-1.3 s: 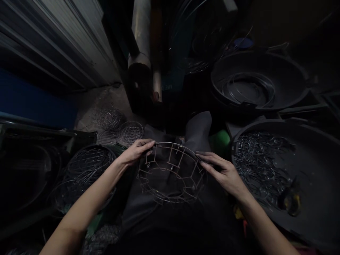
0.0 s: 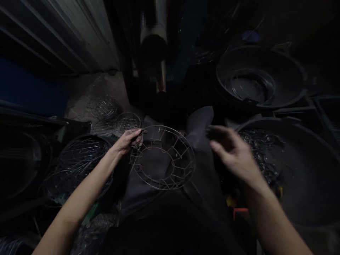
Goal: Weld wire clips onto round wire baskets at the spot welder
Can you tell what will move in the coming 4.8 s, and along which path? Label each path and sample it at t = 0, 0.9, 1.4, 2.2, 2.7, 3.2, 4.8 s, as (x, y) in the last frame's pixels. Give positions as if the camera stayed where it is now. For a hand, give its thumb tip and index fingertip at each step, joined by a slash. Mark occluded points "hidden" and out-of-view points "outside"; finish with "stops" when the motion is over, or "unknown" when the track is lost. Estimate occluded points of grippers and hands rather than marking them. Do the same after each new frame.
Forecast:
round wire basket frame: (163, 157) (160, 155) (194, 153) (199, 151) (202, 149) (201, 149) (181, 160)
left hand: (142, 130)/(141, 135) (140, 132)/(141, 135) (184, 123)/(185, 129) (170, 163)/(170, 152) (174, 154)/(174, 146) (174, 157)/(172, 148) (151, 137)/(153, 135)
right hand: (212, 151)/(210, 134) (185, 152)/(179, 146) (222, 159)/(223, 160) (221, 165)/(227, 167) (228, 167)/(228, 167) (217, 188)/(223, 176) unknown

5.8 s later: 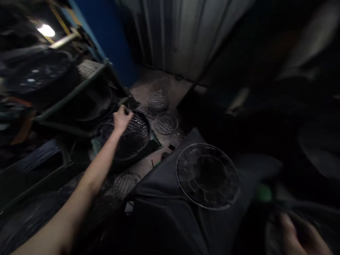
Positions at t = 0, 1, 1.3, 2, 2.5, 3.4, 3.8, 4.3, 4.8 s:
round wire basket frame: (208, 176) (212, 175) (209, 174) (208, 172) (208, 171) (225, 162) (227, 158) (228, 164) (231, 165)
round wire grate: (133, 127) (225, 172) (222, 170) (219, 169) (221, 171) (241, 158) (256, 162) (250, 162) (254, 164)
left hand: (130, 112)/(128, 112) (204, 148)/(204, 145) (205, 146)/(208, 144) (198, 151)/(202, 145) (197, 153)/(200, 147) (216, 162)/(234, 135) (215, 155)/(234, 132) (216, 158)/(232, 137) (216, 161)/(237, 139)
right hand: (282, 212)/(280, 208) (260, 177)/(254, 171) (254, 181)/(249, 175) (239, 189)/(243, 188) (239, 191)/(230, 191) (245, 181)/(240, 179) (268, 190)/(261, 181) unknown

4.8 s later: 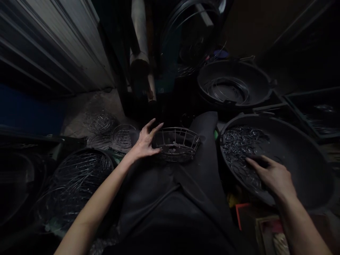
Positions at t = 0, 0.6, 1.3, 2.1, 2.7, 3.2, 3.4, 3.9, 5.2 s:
round wire basket frame: (175, 143) (172, 144) (175, 146) (172, 145) (173, 146) (165, 138) (161, 130) (156, 113) (151, 106)
round wire grate: (176, 137) (171, 138) (175, 140) (172, 140) (173, 141) (165, 133) (161, 126) (155, 110) (150, 102)
small bent wire clip: hidden (194, 147) (191, 150) (183, 152) (177, 146) (168, 133) (164, 125) (157, 111) (153, 104)
left hand: (163, 150)/(162, 124) (157, 155)/(146, 130) (169, 157)/(164, 126) (158, 150)/(165, 132) (159, 151)/(165, 133) (154, 145)/(160, 128) (152, 139)/(158, 122) (147, 125)/(148, 108) (143, 116)/(144, 103)
right hand: (245, 158)/(246, 160) (191, 148)/(195, 148) (191, 153)/(195, 143) (184, 154)/(186, 153) (176, 151)/(182, 152) (166, 138)/(170, 141) (161, 130)/(165, 133) (157, 117)/(158, 118) (153, 110)/(154, 111)

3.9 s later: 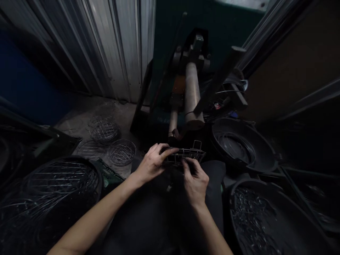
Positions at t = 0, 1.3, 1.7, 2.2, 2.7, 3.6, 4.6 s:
round wire basket frame: (182, 156) (178, 145) (178, 146) (190, 186) (183, 185) (189, 179) (176, 150)
round wire grate: (183, 152) (178, 141) (178, 142) (191, 179) (184, 177) (190, 173) (176, 145)
small bent wire clip: (183, 154) (180, 144) hidden hidden hidden hidden hidden
small bent wire clip: hidden hidden hidden hidden hidden (195, 174) (181, 148)
left hand: (168, 163)/(177, 149) (165, 150)/(173, 140) (165, 154)/(172, 141) (180, 192)/(184, 165) (168, 189)/(164, 158) (175, 185)/(188, 169) (162, 154)/(174, 144)
right hand: (184, 161)/(182, 160) (179, 150)/(178, 150) (221, 181)/(223, 180) (239, 245)/(240, 245) unknown

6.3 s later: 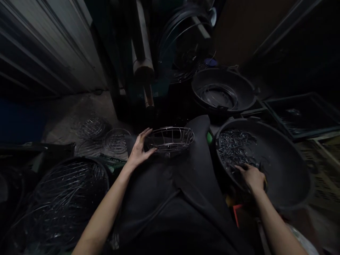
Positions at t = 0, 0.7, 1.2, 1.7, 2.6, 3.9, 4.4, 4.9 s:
round wire basket frame: (169, 140) (164, 132) (158, 129) (153, 127) (150, 118) (154, 120) (168, 141) (165, 138)
round wire grate: (169, 135) (164, 127) (157, 125) (152, 123) (149, 115) (152, 115) (168, 136) (164, 132)
small bent wire clip: hidden (178, 130) (169, 130) (159, 122) (152, 113) hidden hidden hidden
left hand: (157, 150)/(151, 131) (155, 142)/(160, 123) (148, 139)/(153, 122) (142, 137)/(150, 121) (142, 129)/(144, 113) (143, 131)/(142, 114) (159, 151)/(151, 130) (153, 146)/(147, 130)
right hand: (235, 163)/(239, 167) (177, 132)/(180, 135) (170, 131)/(172, 132) (158, 124)/(161, 128) (151, 116)/(154, 119) (207, 131)/(209, 128) (227, 171)/(229, 171) (234, 155)/(233, 155)

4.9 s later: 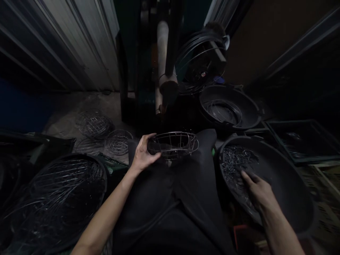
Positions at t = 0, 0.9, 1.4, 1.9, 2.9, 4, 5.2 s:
round wire basket frame: (173, 145) (172, 141) (161, 131) (160, 125) (162, 124) (175, 152) (164, 127)
round wire grate: (173, 140) (171, 136) (161, 127) (160, 121) (162, 120) (174, 147) (164, 123)
small bent wire clip: hidden (175, 137) (165, 128) (165, 123) hidden hidden hidden
small bent wire clip: hidden hidden hidden hidden hidden (233, 168) (166, 123)
left hand: (160, 151)/(157, 135) (162, 150)/(168, 133) (153, 140)/(159, 124) (153, 134)/(157, 119) (152, 134)/(154, 116) (162, 157)/(166, 135) (153, 135)/(159, 121)
right hand: (239, 171)/(237, 171) (177, 141)/(177, 144) (165, 132)/(166, 134) (165, 127)/(166, 128) (188, 137)/(191, 130) (234, 168)/(233, 169) (165, 127)/(166, 129)

